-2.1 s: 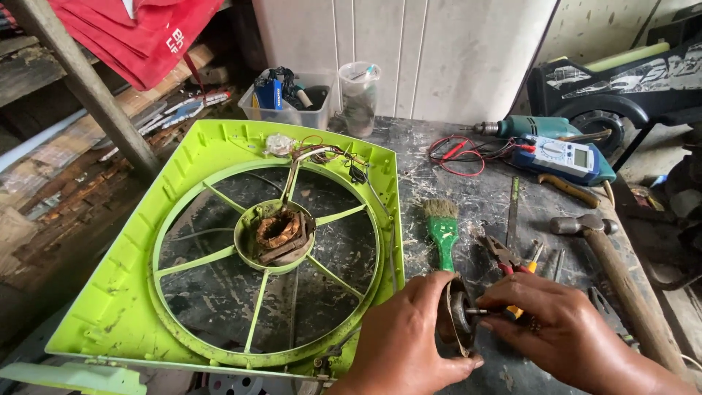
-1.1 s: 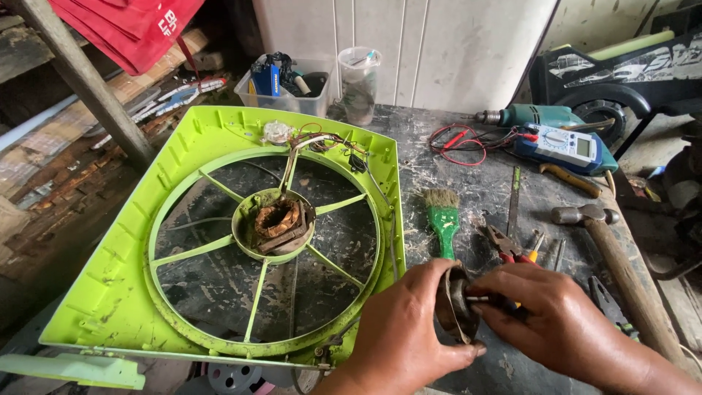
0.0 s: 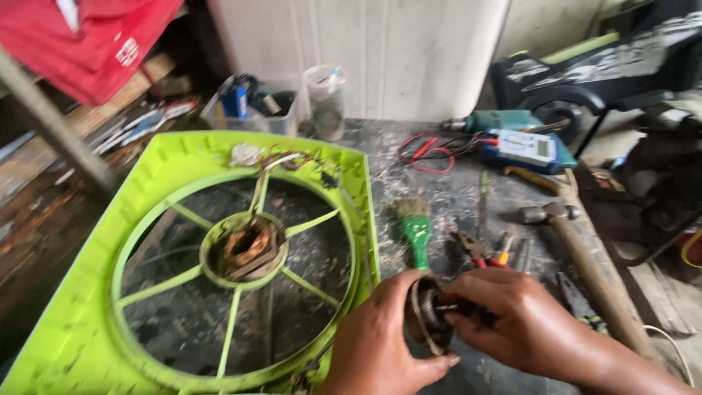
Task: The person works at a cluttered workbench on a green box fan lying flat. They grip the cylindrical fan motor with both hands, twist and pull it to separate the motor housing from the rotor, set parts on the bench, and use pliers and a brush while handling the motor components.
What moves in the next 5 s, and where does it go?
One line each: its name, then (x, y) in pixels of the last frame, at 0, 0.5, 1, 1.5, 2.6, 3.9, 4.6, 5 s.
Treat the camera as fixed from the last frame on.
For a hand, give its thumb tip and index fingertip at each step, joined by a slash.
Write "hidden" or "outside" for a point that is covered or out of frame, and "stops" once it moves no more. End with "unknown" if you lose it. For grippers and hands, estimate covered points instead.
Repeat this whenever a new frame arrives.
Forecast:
metal fan motor housing with rotor: (428, 316) (428, 308) (417, 301) (421, 302) (432, 310) (428, 312) (430, 317) (430, 321)
left hand: (454, 358)/(423, 272) (444, 336)/(424, 271) (404, 299)/(398, 278) (417, 307)/(403, 276) (446, 327)/(436, 270) (453, 365)/(423, 276) (456, 366)/(425, 279) (456, 370)/(425, 281)
right hand: (448, 315)/(442, 305) (451, 306)/(444, 298) (460, 314)/(460, 301) (454, 312)/(451, 296) (447, 313)/(446, 304) (450, 318)/(443, 300) (451, 322)/(444, 307) (450, 325)/(442, 310)

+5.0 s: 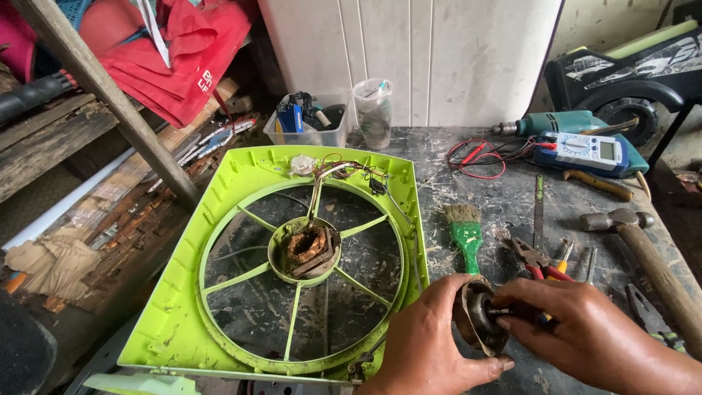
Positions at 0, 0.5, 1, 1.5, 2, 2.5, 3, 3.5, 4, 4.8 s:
metal fan motor housing with rotor: (480, 317) (464, 296) (477, 302) (476, 313) (474, 307) (469, 298) (468, 303) (467, 305) (461, 303) (456, 302)
left hand: (507, 363)/(475, 278) (497, 335)/(466, 274) (504, 343)/(475, 263) (500, 356)/(471, 278) (479, 337)/(475, 268) (476, 333)/(459, 253) (496, 336)/(458, 267) (483, 343)/(461, 268) (455, 340)/(458, 273) (468, 351)/(450, 268)
right hand: (501, 323)/(492, 308) (503, 310)/(485, 276) (493, 297)/(486, 289) (499, 308)/(516, 319) (505, 315)/(496, 313) (499, 315)/(485, 314) (492, 309)/(488, 312) (499, 311)/(495, 313) (490, 314)/(482, 306) (496, 313)/(495, 303)

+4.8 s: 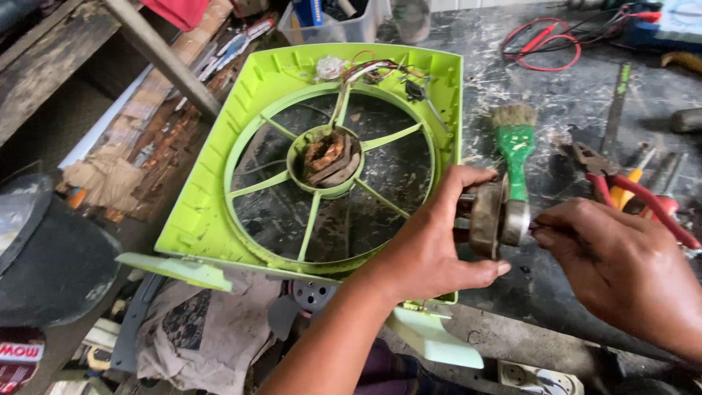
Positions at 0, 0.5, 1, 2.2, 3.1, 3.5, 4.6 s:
metal fan motor housing with rotor: (496, 219) (491, 227) (486, 224) (486, 222) (488, 226) (500, 236) (501, 234)
left hand: (503, 272)/(493, 181) (506, 274)/(491, 189) (505, 266)/(482, 194) (515, 261)/(479, 196) (506, 268)/(487, 194) (521, 284)/(498, 195) (516, 285)/(496, 195)
right hand: (543, 234)/(545, 222) (529, 236)/(528, 223) (526, 235)/(532, 232) (520, 237)/(530, 230) (518, 237)/(522, 233) (526, 247)/(524, 241) (525, 240)/(525, 237)

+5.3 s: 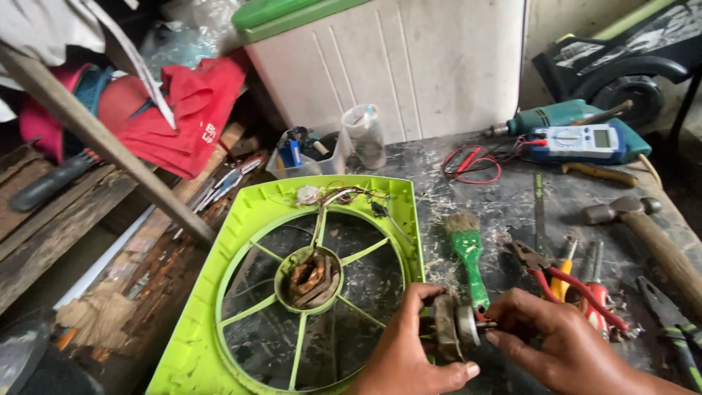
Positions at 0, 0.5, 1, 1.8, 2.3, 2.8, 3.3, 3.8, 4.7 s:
metal fan motor housing with rotor: (453, 327) (453, 327) (456, 327) (457, 328) (453, 326) (452, 324) (453, 326) (464, 327) (461, 280)
left hand: (471, 363)/(446, 296) (471, 363)/(445, 299) (473, 367)/(445, 300) (475, 370)/(445, 300) (472, 365)/(445, 297) (474, 363)/(448, 296) (472, 362)/(450, 296) (488, 374)/(456, 304) (412, 312)/(372, 254)
right hand: (488, 338)/(487, 329) (484, 340)/(479, 328) (488, 340)/(483, 326) (486, 342)/(483, 330) (480, 335)/(476, 327) (479, 334)/(470, 316) (481, 333)/(475, 321) (492, 332)/(493, 332) (470, 268)/(487, 272)

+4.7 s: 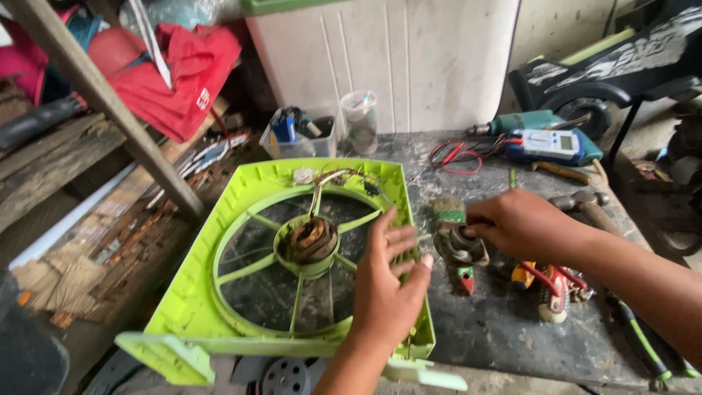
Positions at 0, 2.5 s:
left hand: (428, 258)/(392, 209) (413, 282)/(386, 232)
right hand: (468, 232)/(482, 236) (461, 268)/(457, 246)

